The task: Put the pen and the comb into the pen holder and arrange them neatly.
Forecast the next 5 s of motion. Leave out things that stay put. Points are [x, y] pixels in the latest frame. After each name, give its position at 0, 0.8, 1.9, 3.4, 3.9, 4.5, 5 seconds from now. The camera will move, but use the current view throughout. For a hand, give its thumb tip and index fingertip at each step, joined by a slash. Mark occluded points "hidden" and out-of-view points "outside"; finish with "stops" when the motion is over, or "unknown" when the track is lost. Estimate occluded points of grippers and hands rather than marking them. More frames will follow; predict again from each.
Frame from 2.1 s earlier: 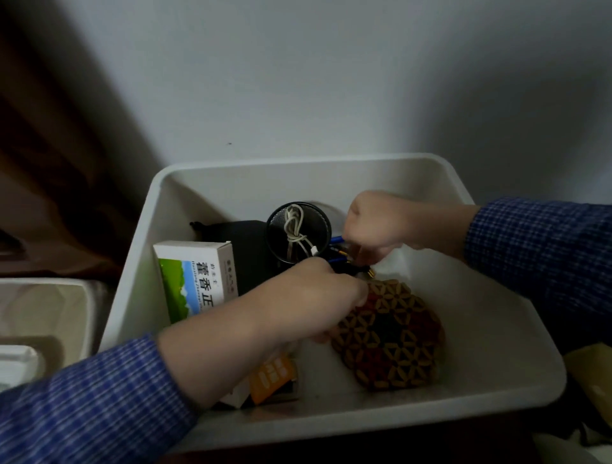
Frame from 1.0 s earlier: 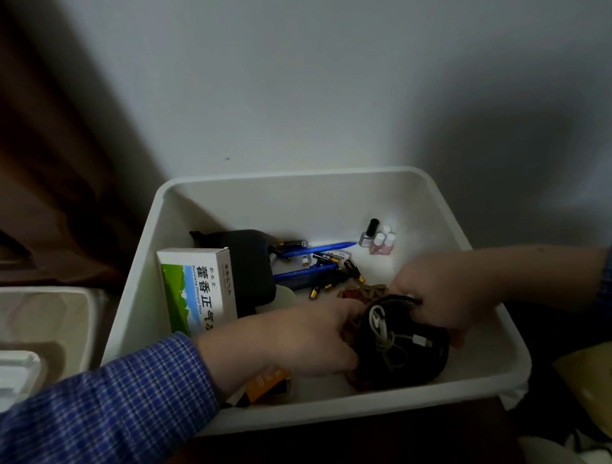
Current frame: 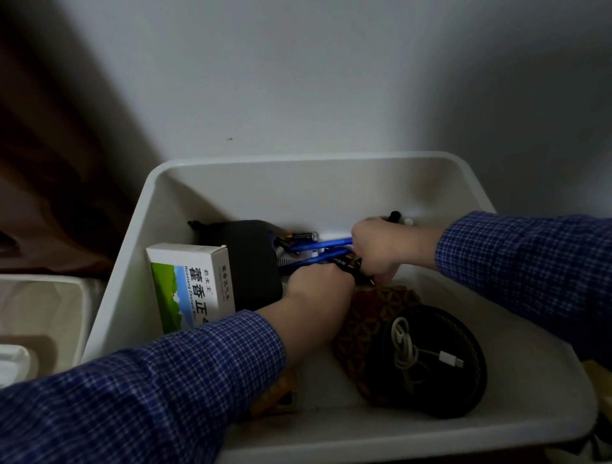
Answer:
blue ballpoint pen: [318, 258] [295, 250] [293, 258] [482, 284] [455, 306] [413, 314] [402, 329]
blue ballpoint pen: [323, 245] hidden [326, 249] [550, 342] [516, 337] outside [574, 335]
black comb: [290, 261] hidden hidden [400, 300] [447, 331] [399, 321] [388, 328]
left hand: [331, 295]/[333, 293] [320, 280]/[328, 268] [317, 281]/[323, 271] [408, 321]/[392, 350] [461, 332]/[469, 285] [435, 330]/[432, 328] [424, 359]/[417, 356]
right hand: [374, 269]/[375, 266] [340, 243]/[332, 243] [347, 254]/[350, 255] [463, 342]/[486, 360] [462, 353]/[470, 360] outside/[575, 308] [560, 307]/[506, 322]

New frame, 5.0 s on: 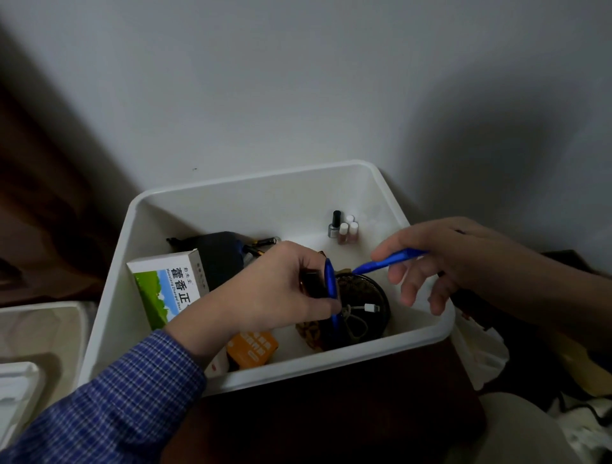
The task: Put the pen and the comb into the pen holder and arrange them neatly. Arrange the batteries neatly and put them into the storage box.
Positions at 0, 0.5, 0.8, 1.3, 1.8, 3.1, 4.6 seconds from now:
blue ballpoint pen: [332, 291] [336, 295] [331, 298] [326, 308] [330, 311] stops
blue ballpoint pen: [398, 258] [358, 244] [368, 269] [358, 292] stops
black comb: [315, 287] [318, 292] [319, 290] [330, 295] stops
bunch of batteries: hidden hidden hidden [297, 260] [297, 260] hidden [300, 222]
left hand: [339, 303]/[334, 301] [345, 313]/[338, 305] [347, 321]/[344, 297] [339, 327]/[342, 294] [285, 297]/[290, 287] [298, 270]/[296, 254] [302, 227]/[308, 228]
right hand: [384, 242]/[370, 261] [382, 268]/[377, 262] [353, 289]/[348, 274] [378, 262]/[352, 247] [350, 216]/[334, 228] [318, 258]/[312, 254] [302, 232]/[303, 235]

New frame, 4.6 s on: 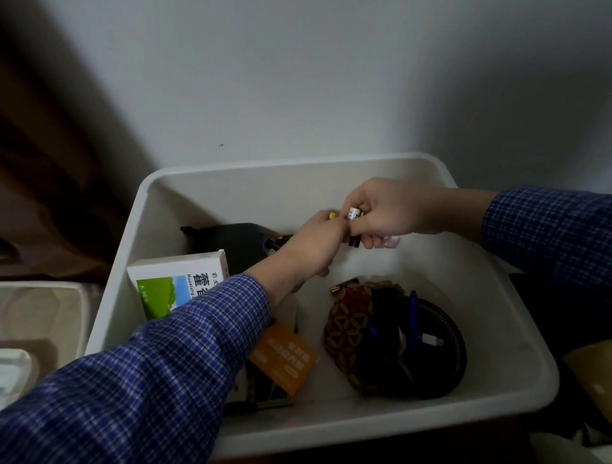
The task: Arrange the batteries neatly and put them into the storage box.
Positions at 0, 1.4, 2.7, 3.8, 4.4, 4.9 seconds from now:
bunch of batteries: [342, 222] [335, 218] [316, 216] [276, 188] [280, 190] [242, 164]
left hand: [343, 228]/[349, 229] [332, 212]/[352, 203] [343, 195]/[329, 193] [288, 153]/[282, 166] [300, 160]/[305, 148] [259, 134]/[248, 140]
right hand: [343, 233]/[344, 239] [328, 194]/[325, 195] [320, 239]/[328, 167] [322, 221]/[331, 233] [282, 172]/[286, 173] [293, 265]/[278, 256]

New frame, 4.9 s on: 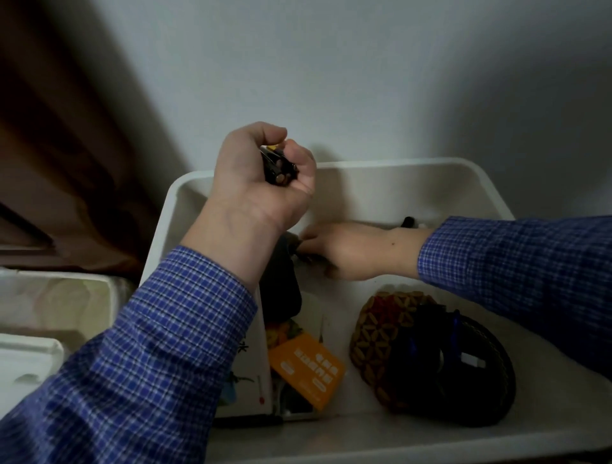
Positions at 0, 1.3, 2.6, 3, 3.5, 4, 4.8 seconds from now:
bunch of batteries: [278, 166] [343, 200] [329, 185] [323, 205] [314, 197] [298, 192] [295, 195]
left hand: [297, 135]/[286, 141] [335, 123]/[373, 157] [359, 148]/[345, 147] [357, 181]/[359, 161] [342, 165]/[347, 162] [330, 154]/[317, 163] [322, 147]/[304, 165]
right hand: [319, 269]/[304, 259] [379, 179]/[362, 140] [358, 220]/[337, 118] [320, 236]/[299, 179] [332, 214]/[319, 175] [325, 317]/[307, 295] [316, 279]/[327, 270]

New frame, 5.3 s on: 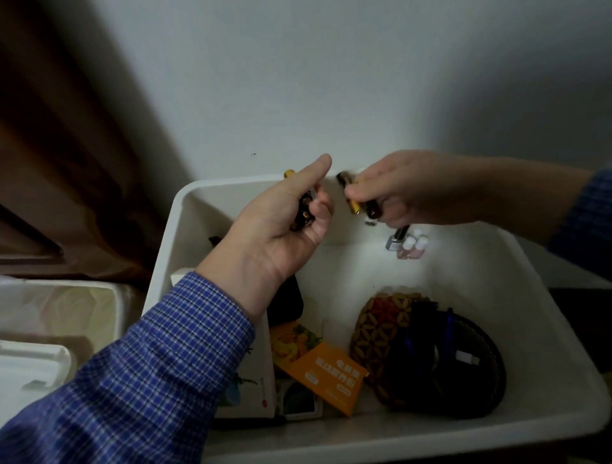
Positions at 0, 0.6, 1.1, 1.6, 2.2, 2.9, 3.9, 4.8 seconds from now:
bunch of batteries: [302, 207] [341, 220] [352, 232] [348, 229] [350, 231] [340, 224] [352, 226] [305, 218]
left hand: [334, 162]/[316, 181] [360, 168]/[378, 187] [391, 207]/[396, 212] [381, 205]/[394, 205] [388, 214]/[397, 196] [374, 201]/[373, 198] [384, 222]/[387, 222] [331, 200]/[326, 200]
right hand: [347, 193]/[370, 202] [341, 210]/[348, 211] [341, 239]/[330, 200] [336, 271]/[304, 194] [341, 266]/[302, 166] [374, 210]/[352, 179] [385, 217]/[365, 225] [377, 215]/[376, 209]

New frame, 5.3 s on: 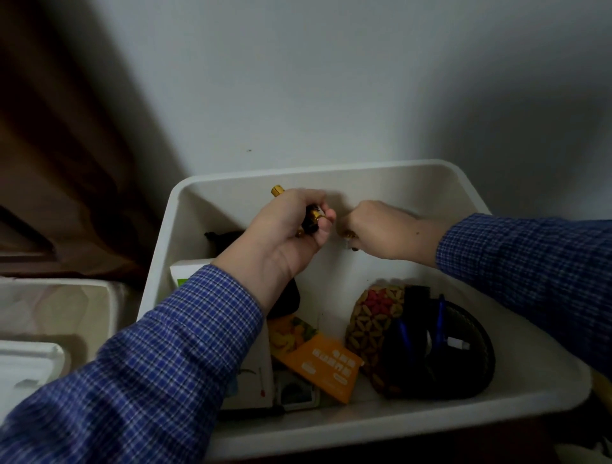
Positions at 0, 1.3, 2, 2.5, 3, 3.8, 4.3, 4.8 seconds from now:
black and gold battery: [355, 242] hidden [351, 238] [350, 236] [349, 235] [344, 270] [358, 239] [353, 236]
left hand: [325, 200]/[323, 202] [330, 201]/[326, 206] [329, 197]/[324, 202] [329, 197]/[325, 204] [332, 198]/[330, 202] [325, 187]/[322, 188] stops
right hand: [349, 238]/[352, 240] [360, 231]/[346, 230] [352, 253]/[377, 264] unknown

